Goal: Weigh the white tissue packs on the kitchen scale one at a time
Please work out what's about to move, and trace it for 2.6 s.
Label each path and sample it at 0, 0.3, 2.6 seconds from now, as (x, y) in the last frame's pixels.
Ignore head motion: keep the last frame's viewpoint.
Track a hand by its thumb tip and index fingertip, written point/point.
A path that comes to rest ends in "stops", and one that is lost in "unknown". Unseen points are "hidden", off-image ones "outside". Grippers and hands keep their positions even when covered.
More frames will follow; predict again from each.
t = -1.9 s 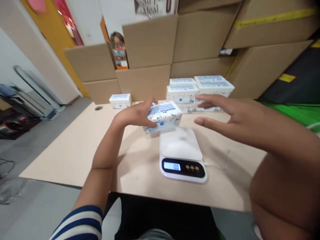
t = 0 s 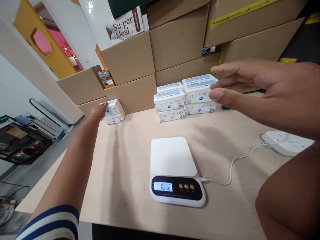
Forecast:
white Manhua tissue pack: (169, 101) (169, 101) (164, 143)
right hand: (206, 94)/(207, 71) (205, 93)/(202, 73) (211, 114)/(195, 79)

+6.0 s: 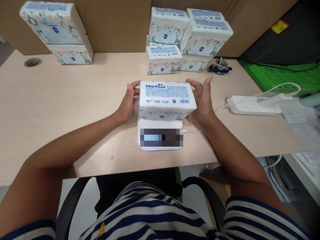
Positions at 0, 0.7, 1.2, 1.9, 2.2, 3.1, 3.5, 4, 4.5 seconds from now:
white Manhua tissue pack: (166, 100) (166, 102) (166, 103) (165, 102) (166, 102) (166, 102) (166, 103) (181, 108) (184, 115)
right hand: (216, 74)/(183, 78) (212, 73)/(183, 78) (211, 72)/(181, 78) (208, 72)/(181, 78) (210, 72)/(184, 76) (222, 73)/(191, 70) (202, 97)/(188, 71) (162, 122)/(190, 96) (161, 131)/(204, 105)

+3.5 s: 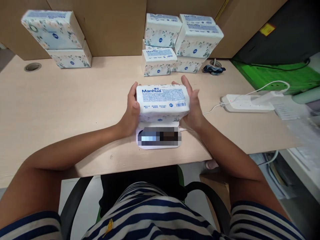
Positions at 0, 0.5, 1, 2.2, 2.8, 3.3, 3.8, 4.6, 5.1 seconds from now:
white Manhua tissue pack: (162, 103) (176, 107) (178, 113) (68, 79) (72, 79) (74, 78) (74, 78) (66, 67) (66, 67)
white Manhua tissue pack: (159, 61) (159, 61) (159, 61) (159, 61) (159, 61) (159, 61) (159, 61) (147, 66) (146, 75)
left hand: (130, 109)/(136, 81) (152, 160)/(170, 136) (158, 164)/(179, 149) (44, 98)/(30, 87) (50, 99)/(38, 88) (58, 100)/(49, 94) (53, 100)/(48, 94) (47, 98)/(42, 93) (49, 95)/(39, 90)
right hand: (195, 96)/(182, 72) (159, 121)/(184, 95) (158, 130)/(195, 103) (74, 88)/(74, 78) (77, 85)/(79, 75) (77, 85)/(80, 75) (77, 84)/(77, 76) (139, 70)/(139, 61) (148, 87)/(142, 61)

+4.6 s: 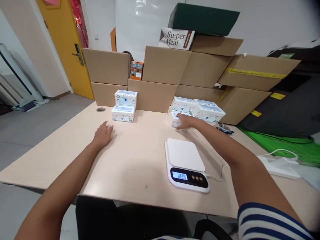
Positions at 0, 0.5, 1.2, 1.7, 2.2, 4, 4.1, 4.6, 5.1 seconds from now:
white Manhua tissue pack: (178, 119) (177, 125) (188, 143) (190, 145) (204, 145) (204, 145) (204, 145) (185, 141) (146, 105)
left hand: (111, 126)/(106, 122) (113, 125)/(106, 120) (111, 124)/(101, 117) (112, 124)/(102, 118) (142, 119)/(143, 109) (170, 134)/(164, 122) (176, 149)/(169, 123) (173, 152)/(167, 124) (136, 108)/(125, 96)
right hand: (172, 121)/(172, 116) (177, 133)/(174, 116) (189, 154)/(185, 132) (191, 154)/(187, 133) (246, 159)/(252, 132) (241, 160)/(236, 136) (226, 155)/(221, 137) (204, 167)/(197, 147) (220, 155)/(229, 140)

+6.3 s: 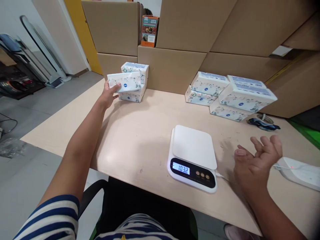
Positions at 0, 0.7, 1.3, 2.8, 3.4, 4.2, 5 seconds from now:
white Manhua tissue pack: (125, 82) (128, 82) (128, 80) (131, 76) stops
white Manhua tissue pack: (209, 84) (209, 84) (209, 84) (209, 84) (209, 84) (201, 85) (199, 92)
left hand: (122, 84)/(115, 77) (127, 89)/(114, 76) (134, 98)/(132, 89) (168, 113)/(163, 119) (169, 120)/(163, 126) (166, 125)/(161, 130) (164, 125)/(160, 131)
right hand: (225, 153)/(256, 139) (217, 151)/(239, 135) (211, 152)/(246, 134) (222, 143)/(253, 127) (216, 102)/(217, 89) (191, 88)/(200, 78) (187, 88)/(201, 74)

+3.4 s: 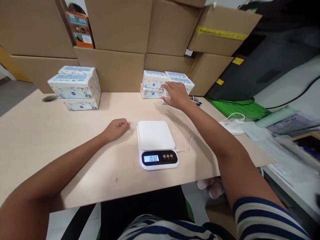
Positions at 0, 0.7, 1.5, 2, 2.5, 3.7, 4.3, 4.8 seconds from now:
white Manhua tissue pack: (154, 79) (151, 87) (150, 93) (161, 115) (160, 128) stops
left hand: (132, 124)/(129, 131) (132, 129)/(129, 135) (130, 129)/(128, 136) (133, 133)/(129, 137) (134, 134)/(134, 133) (136, 139)/(131, 113) (137, 133)/(135, 131) (135, 133)/(132, 134)
right hand: (163, 99)/(162, 88) (144, 91)/(148, 82) (141, 91)/(147, 78) (157, 119)/(148, 91) (159, 140)/(155, 112) (170, 129)/(181, 106) (167, 126)/(174, 104) (163, 129)/(165, 106)

